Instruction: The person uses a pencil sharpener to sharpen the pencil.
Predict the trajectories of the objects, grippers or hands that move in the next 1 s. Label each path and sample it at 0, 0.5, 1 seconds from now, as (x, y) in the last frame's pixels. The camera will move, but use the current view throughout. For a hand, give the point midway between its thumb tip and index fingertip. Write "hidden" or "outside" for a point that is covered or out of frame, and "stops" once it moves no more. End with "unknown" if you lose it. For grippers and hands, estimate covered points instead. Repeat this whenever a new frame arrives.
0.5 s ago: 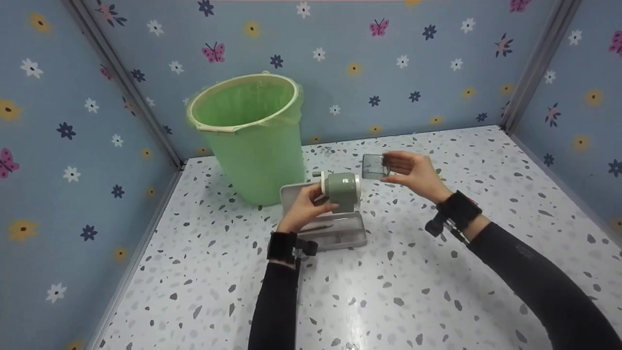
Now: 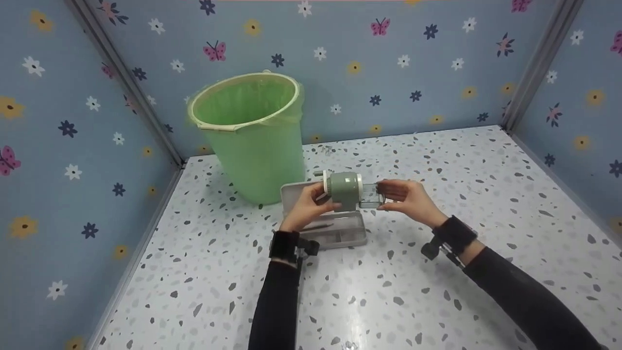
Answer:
green pencil sharpener: (344, 190) (356, 196) hidden
clear plastic shavings drawer: (370, 195) (364, 207) hidden

